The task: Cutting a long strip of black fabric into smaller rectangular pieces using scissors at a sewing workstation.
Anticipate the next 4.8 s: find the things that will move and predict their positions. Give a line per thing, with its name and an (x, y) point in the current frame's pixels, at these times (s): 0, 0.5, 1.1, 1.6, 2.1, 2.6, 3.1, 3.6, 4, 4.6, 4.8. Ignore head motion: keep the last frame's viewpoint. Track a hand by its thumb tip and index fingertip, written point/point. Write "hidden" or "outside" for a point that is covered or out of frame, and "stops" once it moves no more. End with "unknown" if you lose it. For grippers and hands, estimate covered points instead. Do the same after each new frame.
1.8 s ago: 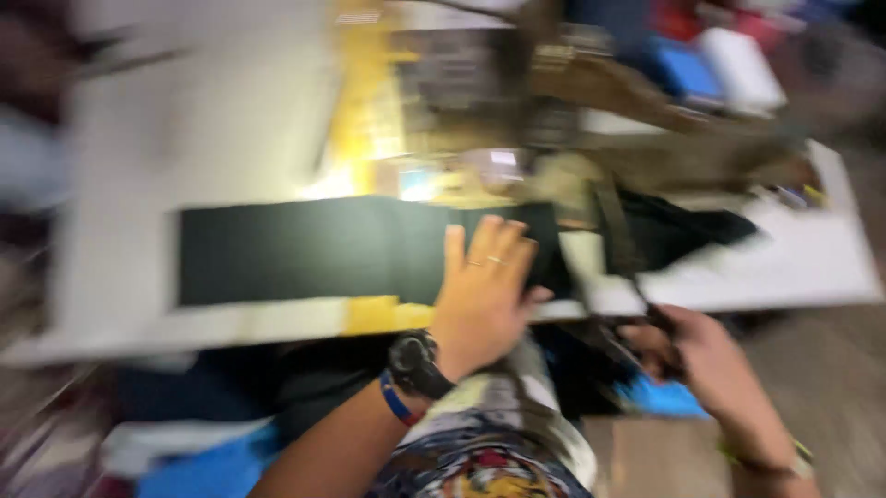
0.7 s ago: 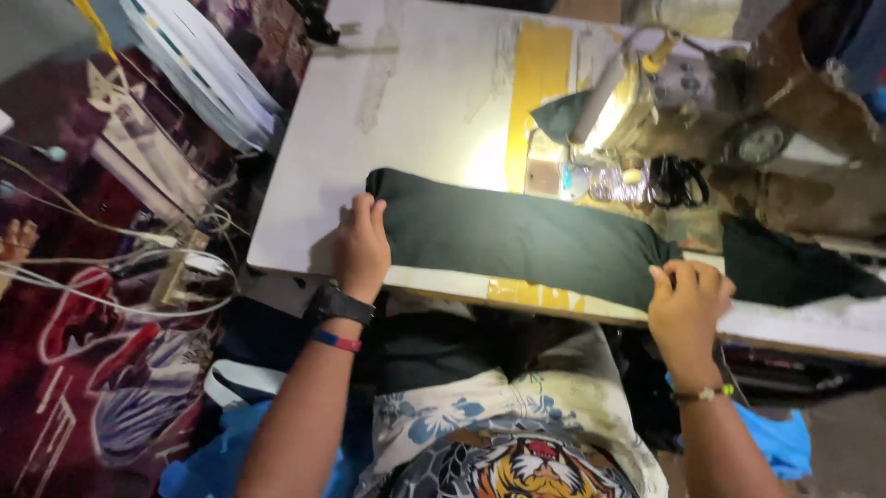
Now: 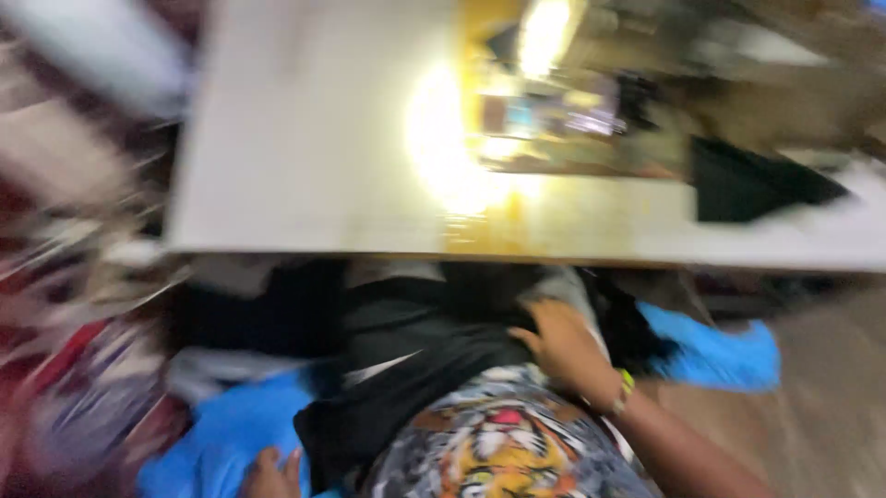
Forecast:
black fabric strip: (415, 387) (441, 352) stops
black fabric strip: (755, 183) (756, 189) (536, 302) (482, 276) (504, 242) (498, 265) (475, 301) (522, 231) (533, 216) (483, 193) (476, 194)
left hand: (298, 445)/(274, 446) (421, 223)/(414, 210) (538, 295)/(535, 241) outside outside (480, 258)/(479, 262) (460, 275)/(454, 274) (434, 138)/(435, 128) (414, 140)/(417, 136) (274, 138)/(274, 142) (276, 139)/(278, 142)
right hand: (510, 335)/(520, 303) (678, 183)/(689, 188) (552, 280)/(544, 271) (526, 194)/(523, 197) (527, 194)/(522, 194) (505, 229)/(522, 220) (485, 299)/(500, 304) (641, 191)/(657, 176) (656, 196)/(668, 183) (694, 196)/(700, 187) (675, 215)/(671, 207)

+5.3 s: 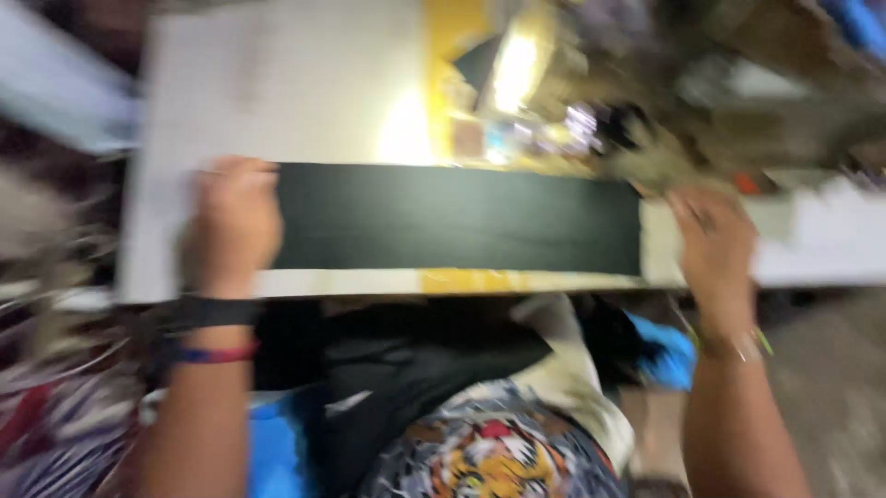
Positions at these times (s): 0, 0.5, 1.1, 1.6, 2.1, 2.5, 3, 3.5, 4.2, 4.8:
black fabric strip: (454, 219) (454, 221) (467, 209) (466, 204) (457, 206) (459, 203) (458, 211) (467, 213) (457, 214) (457, 214)
left hand: (261, 184)/(273, 173) (294, 201)/(287, 183) (306, 207)/(304, 185) (296, 196)/(293, 168) (269, 203)/(274, 179) (276, 208)/(278, 172) (270, 213)/(268, 176) (283, 231)/(275, 179) (378, 122)/(380, 102) (378, 32)/(383, 28)
right hand: (676, 203)/(674, 197) (617, 187)/(622, 187) (621, 195)/(626, 182) (628, 195)/(620, 189) (627, 203)/(620, 192) (632, 202)/(628, 180) (629, 215)/(632, 191) (633, 217)/(634, 192) (609, 238)/(611, 215) (607, 239)/(614, 211)

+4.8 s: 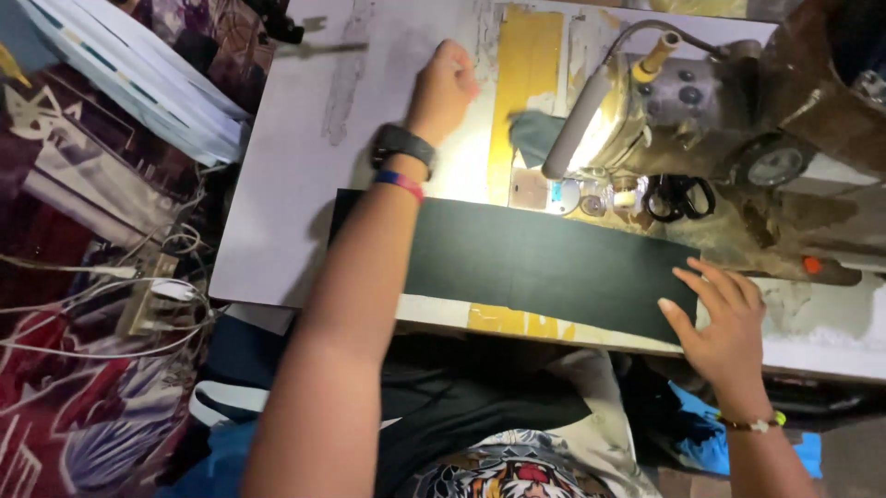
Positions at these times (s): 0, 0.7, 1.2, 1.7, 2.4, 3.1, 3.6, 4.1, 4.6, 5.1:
black fabric strip: (534, 136) (517, 90) (334, 53) (418, 183) (523, 345) (555, 338) (537, 270) (513, 248) (506, 238) (484, 249)
black-handled scissors: (680, 198) (668, 191) (636, 167) (658, 174) stops
left hand: (459, 79)/(465, 76) (485, 67)/(494, 55) outside unknown
right hand: (664, 300)/(675, 272) (670, 195)/(684, 199) (630, 158)/(653, 184) (699, 194)/(701, 181) (578, 316)/(586, 341) (569, 303)/(564, 315) (800, 264)/(813, 279) (710, 254)/(707, 244) (663, 285)/(664, 275) (704, 326)/(706, 318)

